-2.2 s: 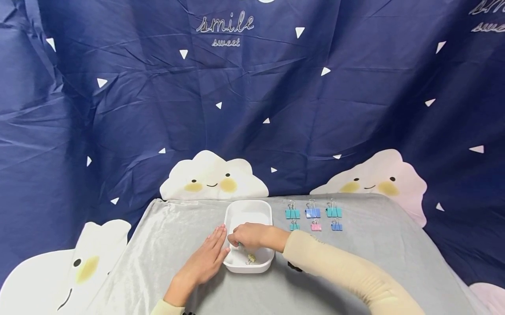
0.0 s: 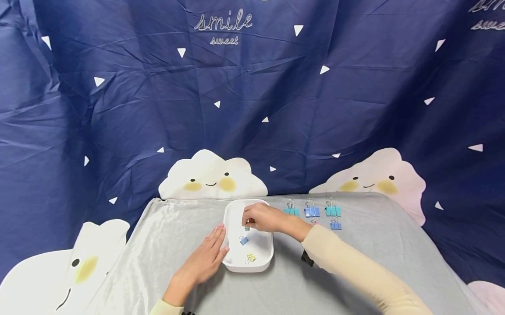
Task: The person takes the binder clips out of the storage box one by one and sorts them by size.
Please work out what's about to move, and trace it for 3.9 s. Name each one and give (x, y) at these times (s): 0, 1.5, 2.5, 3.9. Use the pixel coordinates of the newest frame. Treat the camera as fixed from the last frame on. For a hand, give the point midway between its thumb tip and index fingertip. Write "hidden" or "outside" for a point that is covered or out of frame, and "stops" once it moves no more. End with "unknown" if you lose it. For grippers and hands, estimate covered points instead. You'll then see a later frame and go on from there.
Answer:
small teal binder clip: (247, 227) (276, 220) (293, 226) (295, 244)
right hand: (251, 226) (282, 217) (303, 227) (304, 243)

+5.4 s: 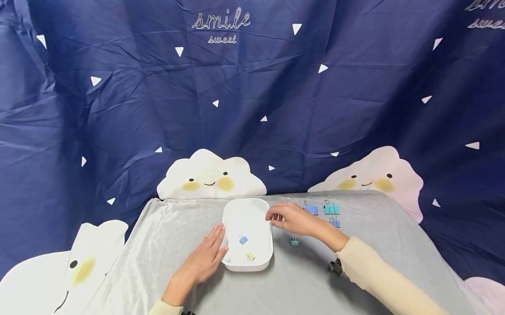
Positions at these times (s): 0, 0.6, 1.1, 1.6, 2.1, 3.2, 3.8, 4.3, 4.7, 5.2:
small yellow binder clip: (250, 256) (250, 256) (250, 256) (249, 255) (247, 253) (247, 238) (258, 232) (271, 226) (282, 224) (294, 223)
right hand: (274, 222) (253, 232) (250, 251) (256, 258) (253, 251) (252, 237) (264, 229) (279, 224) (291, 221) (304, 220)

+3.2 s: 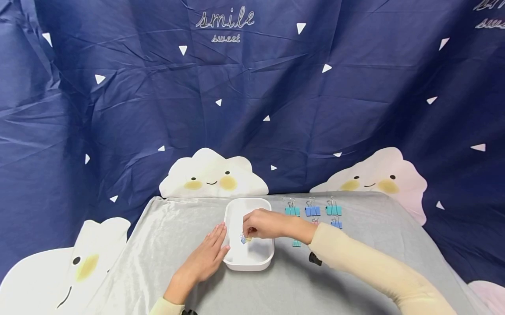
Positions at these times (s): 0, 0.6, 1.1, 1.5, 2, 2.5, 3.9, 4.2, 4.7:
small yellow binder clip: (249, 238) (259, 231) (272, 226) (284, 224) (296, 223) (305, 227) (320, 238) (320, 242) (319, 243)
right hand: (253, 237) (266, 229) (281, 224) (293, 222) (305, 221) (315, 225) (329, 237) (329, 240) (330, 241)

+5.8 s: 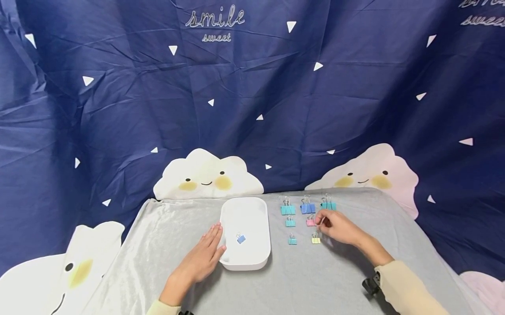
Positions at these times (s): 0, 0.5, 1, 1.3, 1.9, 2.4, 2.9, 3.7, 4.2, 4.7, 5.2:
small blue binder clip: (241, 239) (241, 239) (241, 239) (241, 239) (241, 239) (241, 239) (241, 239) (242, 238) (244, 234) (246, 232) (250, 227)
right hand: (324, 226) (306, 214) (281, 211) (269, 213) (251, 222) (244, 234) (251, 244) (249, 239) (249, 234) (250, 230) (254, 226)

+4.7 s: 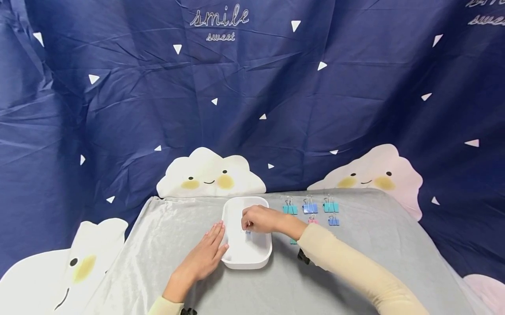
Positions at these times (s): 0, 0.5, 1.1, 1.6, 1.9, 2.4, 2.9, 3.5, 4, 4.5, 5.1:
small blue binder clip: (248, 231) (252, 226) (261, 220) (271, 218) (279, 216) (293, 217) (308, 217) (324, 222) (334, 229) (338, 234) (339, 239)
right hand: (252, 229) (256, 225) (265, 218) (277, 215) (286, 215) (299, 214) (314, 215) (332, 221) (342, 227) (347, 233) (346, 238)

